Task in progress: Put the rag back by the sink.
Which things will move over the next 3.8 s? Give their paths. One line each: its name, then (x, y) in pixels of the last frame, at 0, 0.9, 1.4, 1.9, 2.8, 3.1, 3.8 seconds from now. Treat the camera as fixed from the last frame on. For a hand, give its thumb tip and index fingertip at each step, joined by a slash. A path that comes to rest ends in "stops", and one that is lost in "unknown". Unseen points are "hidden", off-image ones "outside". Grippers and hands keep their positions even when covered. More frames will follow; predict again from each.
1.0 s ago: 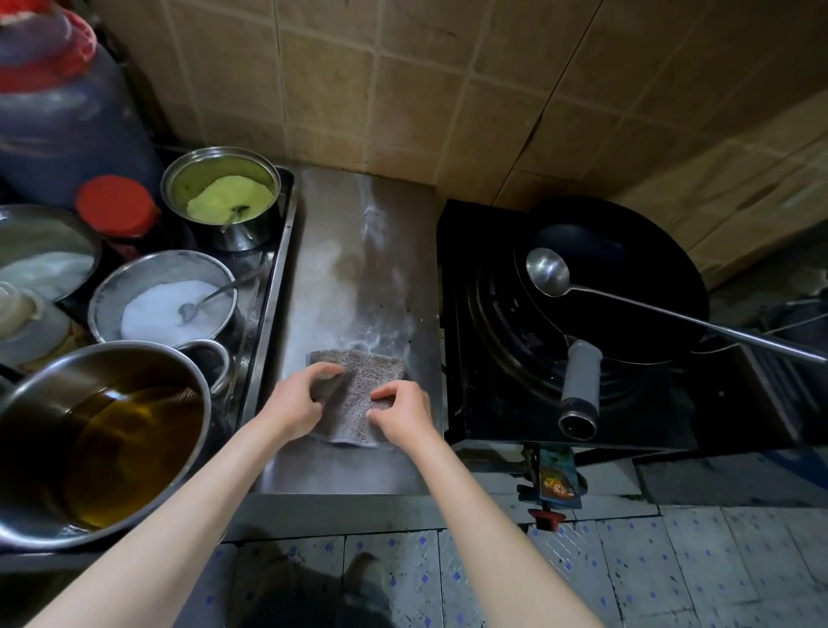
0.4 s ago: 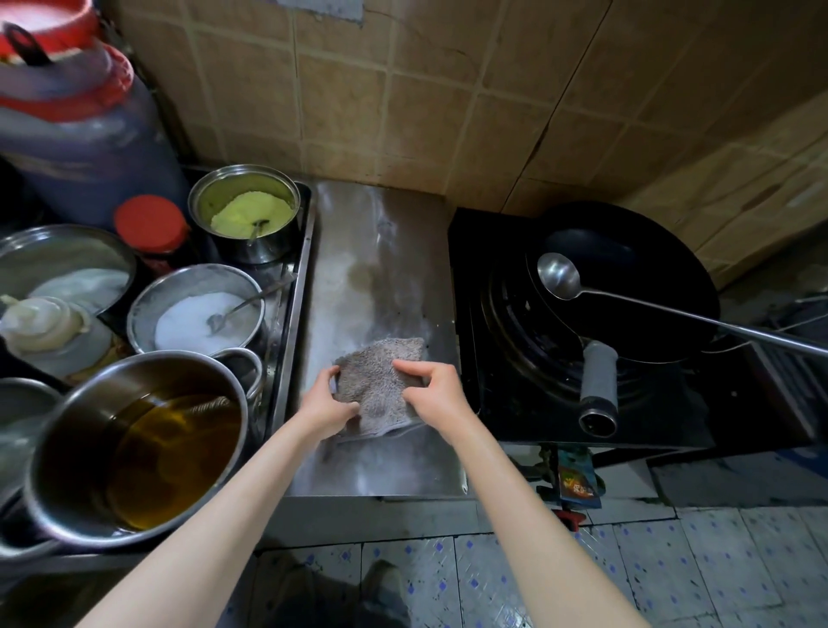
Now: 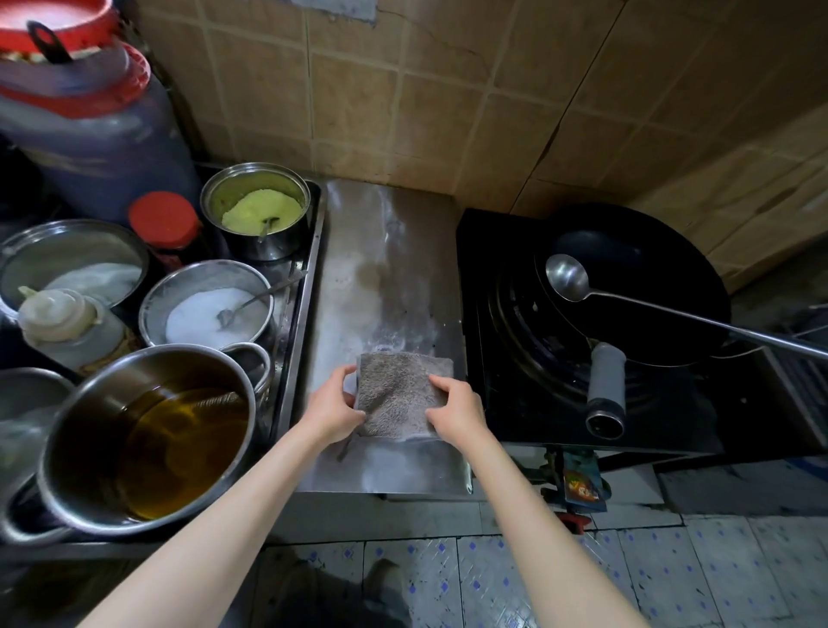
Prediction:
folded gray rag: (401, 395) (407, 397) (420, 402) (418, 413) (386, 494) (363, 551) outside
left hand: (363, 414)/(356, 366) (380, 409)/(387, 374) (384, 409)/(391, 381) (393, 433)/(388, 400) (374, 522)/(351, 493) (358, 589)/(323, 569) outside
right hand: (434, 411)/(430, 371) (428, 411)/(431, 382) (436, 419)/(436, 381) (447, 420)/(431, 378) (415, 489)/(382, 441) (398, 532)/(353, 489) outside

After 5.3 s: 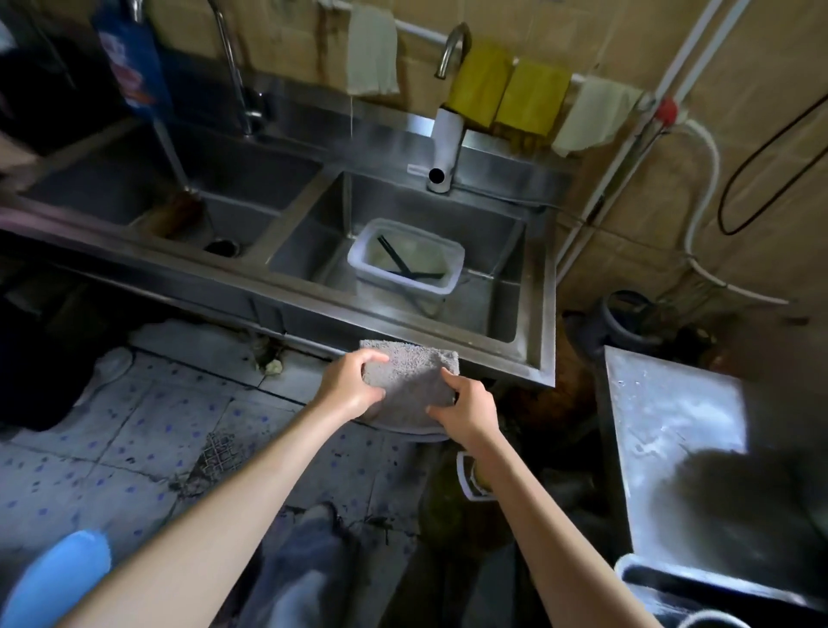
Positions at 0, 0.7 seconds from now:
folded gray rag: (409, 388) (407, 319)
left hand: (381, 391)/(389, 357) (382, 313)/(395, 295)
right hand: (430, 408)/(444, 364) (421, 336)/(440, 308)

